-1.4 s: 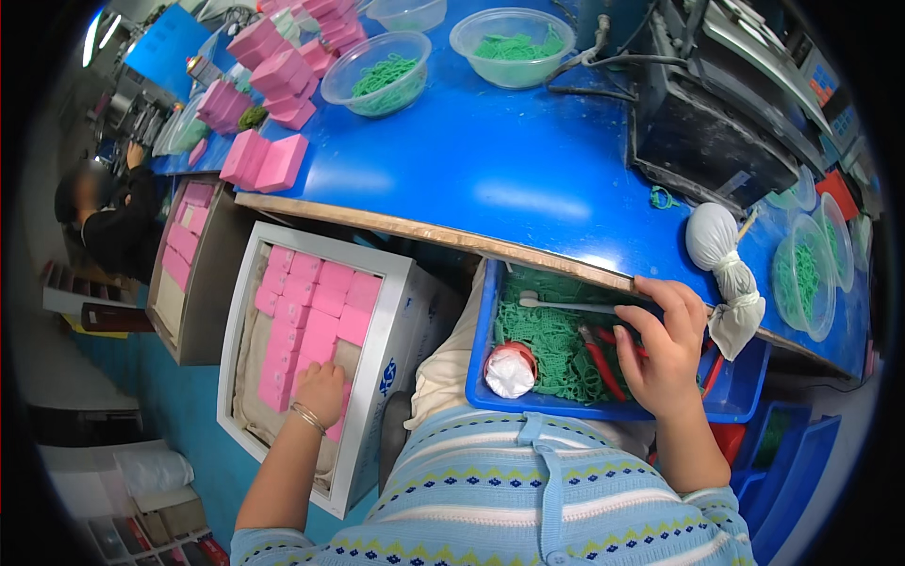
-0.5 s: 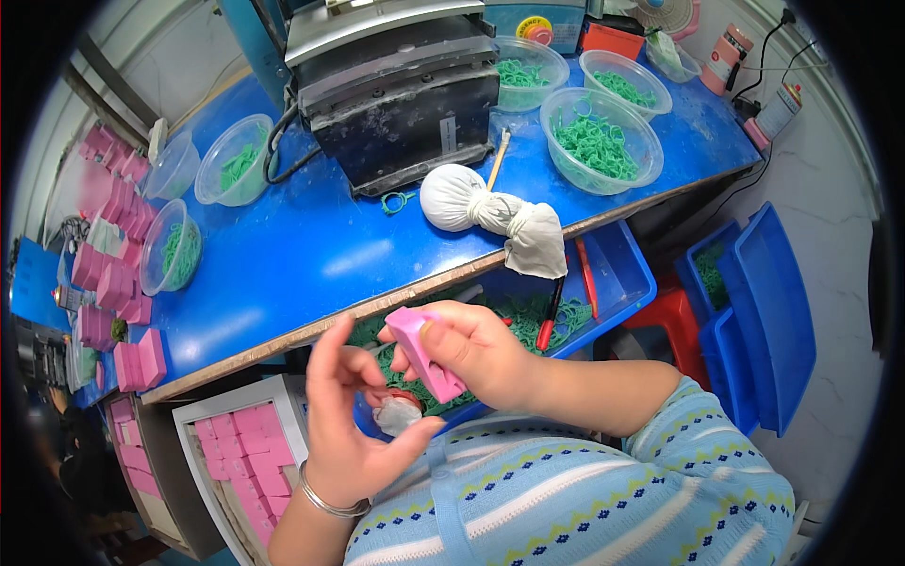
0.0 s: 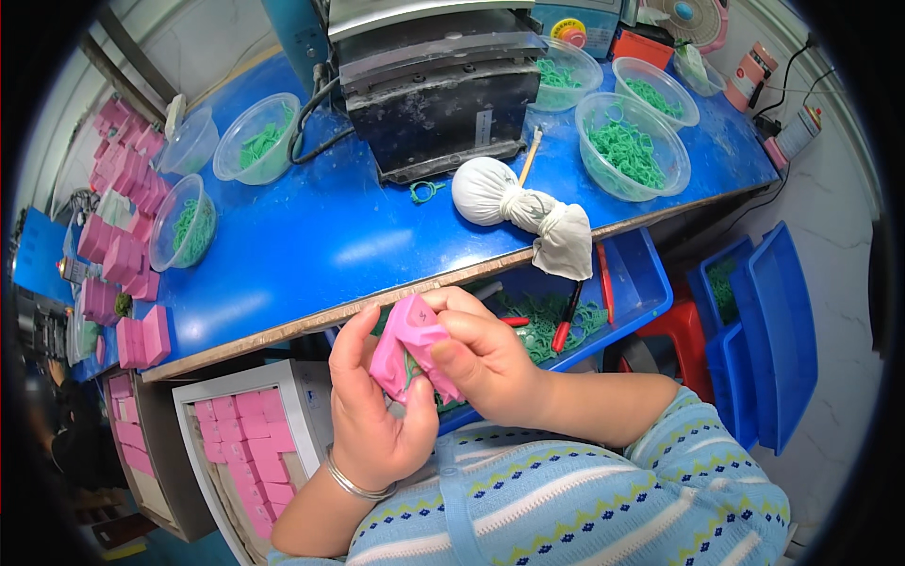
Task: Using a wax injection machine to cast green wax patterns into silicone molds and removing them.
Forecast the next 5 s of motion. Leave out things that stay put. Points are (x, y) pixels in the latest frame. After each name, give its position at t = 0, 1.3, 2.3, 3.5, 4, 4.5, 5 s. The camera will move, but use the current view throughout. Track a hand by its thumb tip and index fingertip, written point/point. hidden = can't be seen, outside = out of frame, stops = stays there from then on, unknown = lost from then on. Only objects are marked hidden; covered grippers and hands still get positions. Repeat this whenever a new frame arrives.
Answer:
pink silicone mold: (414, 350) (390, 374) (349, 273) (349, 273) (417, 375) (418, 381) (402, 347)
green wax lattice pattern: (412, 368) (378, 367) (390, 332) hidden hidden hidden hidden
left hand: (425, 387)/(368, 308) (303, 319)/(374, 306) (421, 343)/(419, 320) (361, 295)/(312, 224) (406, 399)/(411, 362) (427, 402)/(405, 371) (412, 382)/(390, 320)
right hand: (434, 355)/(409, 349) (435, 378)/(410, 355) (444, 344)/(448, 335) (452, 320)/(463, 359) (427, 427)/(446, 359) (440, 430)/(455, 371) (406, 385)/(411, 332)

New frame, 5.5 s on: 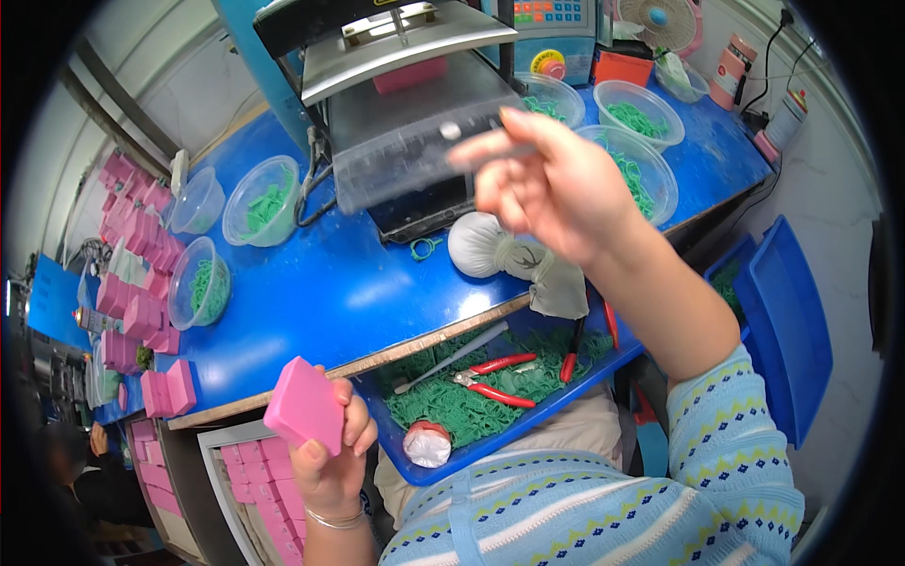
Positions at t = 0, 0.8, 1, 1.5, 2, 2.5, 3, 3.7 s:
pink silicone mold: (305, 406) (301, 330) (311, 375) (412, 430) (404, 380) (433, 129) (396, 67) hidden
pink silicone mold: (410, 75) (410, 75) (410, 75) (410, 75) (410, 75) (331, 335) (333, 336) (301, 517)
clear plastic plate: (424, 139) (434, 376) (428, 372) (443, 413) (435, 394) (481, 235) (434, 117) (422, 130)
left hand: (310, 444)/(319, 367) (339, 352)/(286, 303) (353, 383)/(258, 353) (458, 470)/(426, 449) (447, 442)/(393, 396) (341, 363)/(314, 339) (359, 361)/(293, 303) (323, 521)/(289, 517)
right hand: (513, 116)/(464, 158) (511, 424)/(459, 384) (511, 425)/(459, 389) (501, 461)/(479, 460) (502, 447)/(459, 418) (618, 241)/(507, 209) (532, 104)/(505, 141) (582, 548)/(563, 544)

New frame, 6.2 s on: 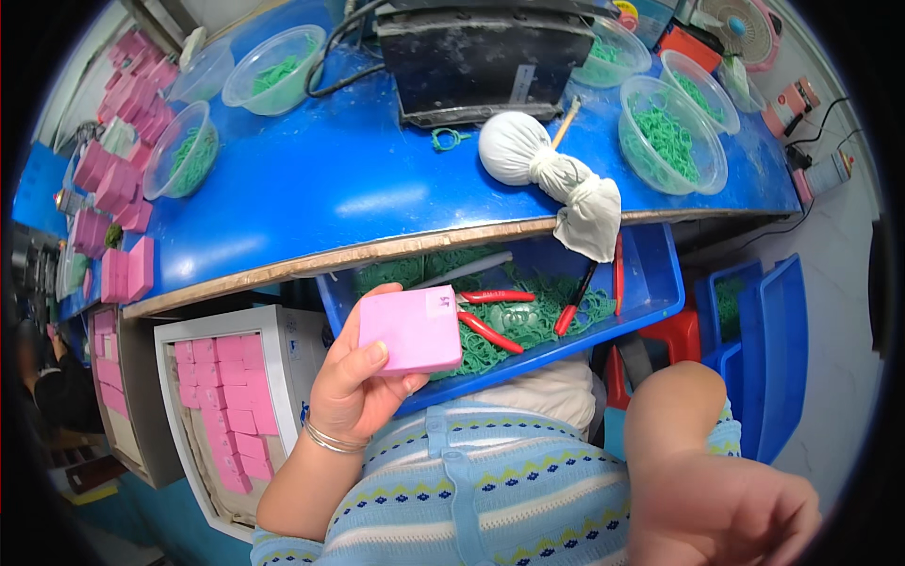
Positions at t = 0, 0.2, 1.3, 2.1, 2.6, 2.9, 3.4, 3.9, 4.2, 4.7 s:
pink silicone mold: (410, 330) (420, 327) (475, 334) (464, 310) (454, 315) (452, 311) (432, 253) (401, 207) stops
green wax lattice pattern: hidden hidden (474, 348) (450, 308) (434, 322) (432, 330) (428, 341) (424, 352) (407, 342) (404, 339)
left hand: (375, 348)/(393, 288) (396, 363)/(402, 286) (470, 370)/(445, 280) (396, 325)/(397, 294) (406, 337)/(403, 323) (407, 338)/(405, 321) (437, 368)/(444, 342) (436, 357)/(428, 344) (430, 344)/(422, 319) (431, 344)/(422, 327)

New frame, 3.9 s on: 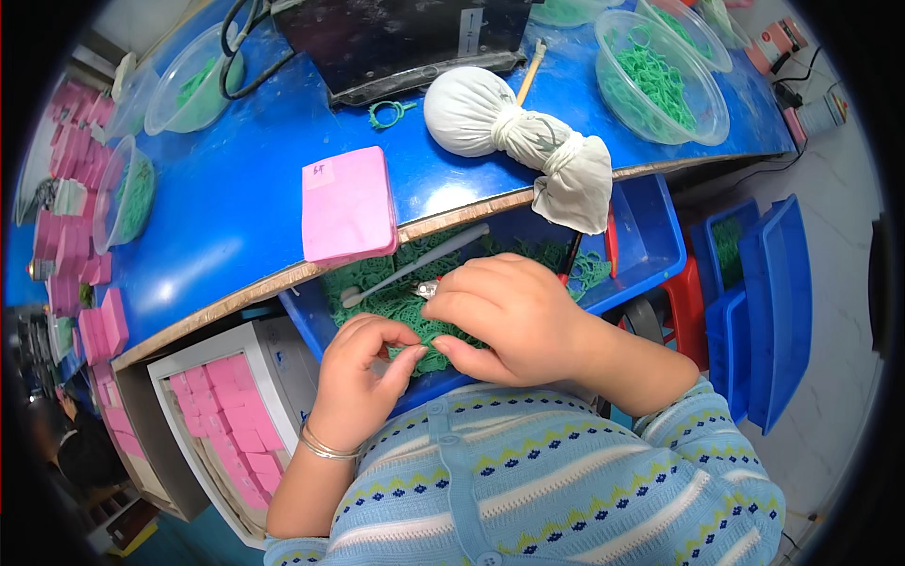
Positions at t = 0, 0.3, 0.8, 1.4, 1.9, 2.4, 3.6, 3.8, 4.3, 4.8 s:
pink silicone mold: (348, 205) (348, 205) (348, 205) (348, 205) (348, 205) (348, 205) (393, 321) (417, 374) (422, 349) (410, 343)
green wax lattice pattern: (407, 352) (385, 349) (381, 346) (370, 336) (401, 347) (403, 348) hidden hidden hidden hidden
left hand: (422, 355)/(410, 343) (411, 347)/(397, 321) (412, 346)/(398, 330) (403, 363)/(389, 332) (423, 377)/(410, 304) unknown
right hand: (453, 344)/(450, 321) (441, 352)/(441, 333) (433, 351)/(441, 340) (433, 318)/(435, 325) (430, 367)/(431, 358) (430, 363)/(436, 359) (453, 383)/(448, 280) (427, 410)/(410, 332) (436, 382)/(444, 320) (438, 371)/(434, 316)

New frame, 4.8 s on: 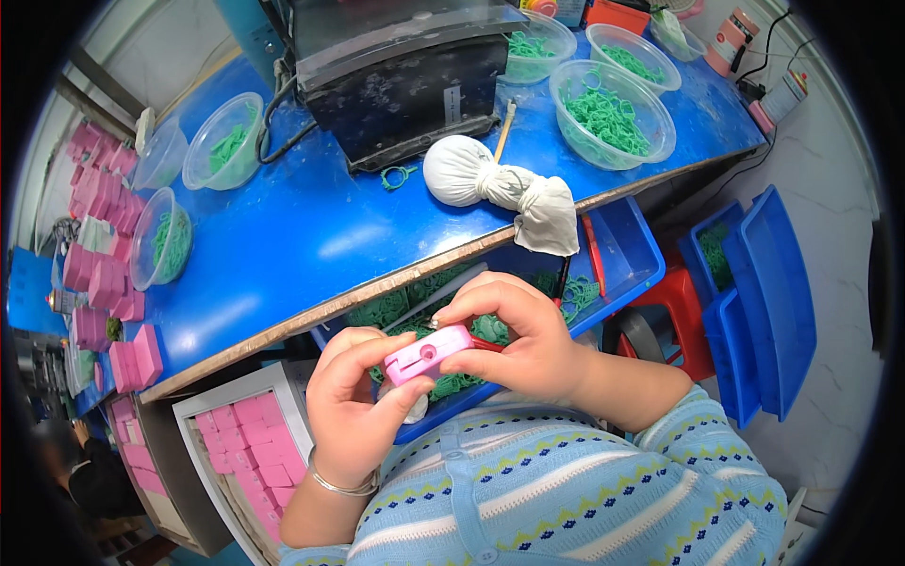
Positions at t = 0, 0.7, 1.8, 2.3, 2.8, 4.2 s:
pink silicone mold: (428, 354) (431, 339) (424, 348) (418, 352) (277, 343) (263, 258)
clear plastic plate: (403, 35) (403, 35) (403, 35) (403, 35) (403, 35) (428, 311)
left hand: (438, 392)/(414, 346) (436, 357)/(402, 342) (435, 364)/(415, 335) (450, 373)/(378, 284) (271, 396)/(285, 279) (307, 284)/(238, 234)
right hand: (452, 372)/(445, 327) (447, 349)/(445, 305) (445, 355)/(433, 281) (434, 287)/(394, 260) (496, 69)/(452, 139) (514, 369)/(453, 326)

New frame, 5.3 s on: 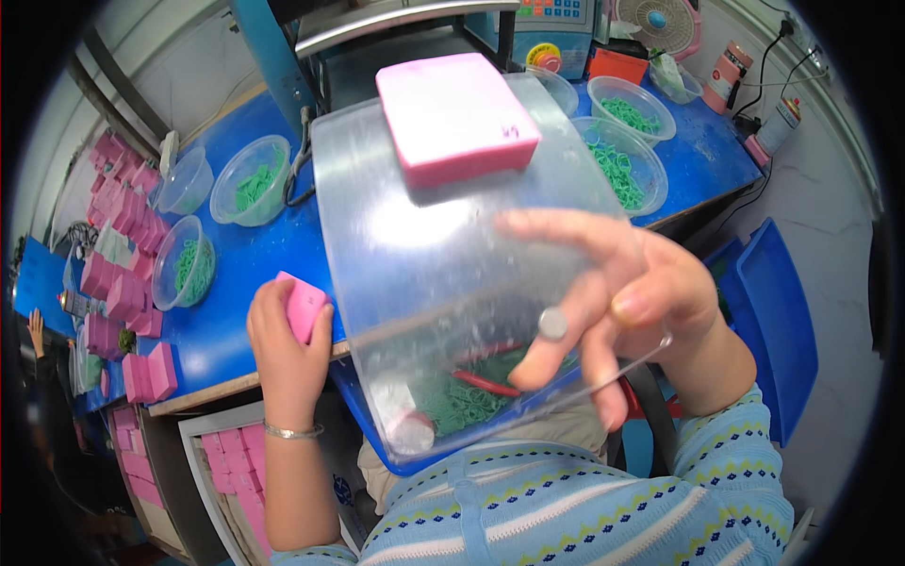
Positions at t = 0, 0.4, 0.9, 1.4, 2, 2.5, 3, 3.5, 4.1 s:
pink silicone mold: (301, 306) (317, 313) (314, 317) (244, 491) (297, 523) (307, 519) stops
pink silicone mold: (455, 116) (411, 52) hidden hidden hidden hidden hidden hidden hidden
pink silicone mold: hidden hidden hidden hidden hidden (256, 435) (251, 440) (403, 417) (412, 399)
clear plastic plate: (474, 262) (442, 122) (423, 109) (402, 108) (402, 108) (402, 108) (402, 108) hidden hidden
left hand: (319, 314)/(284, 284) (335, 328)/(298, 285) (342, 343)/(284, 297) (269, 491)/(231, 490) (326, 532)/(316, 523) (270, 438)/(246, 437) (263, 440)/(243, 445) (377, 433)/(401, 388) (419, 420)/(373, 368)
right hand: (631, 310)/(507, 240) (554, 99)/(475, 100) (521, 89)/(497, 123) (541, 82)/(512, 102) (543, 82)/(521, 100) (560, 184)/(542, 219) (503, 323)/(500, 337) (404, 468)/(399, 400) (426, 396)/(435, 381)

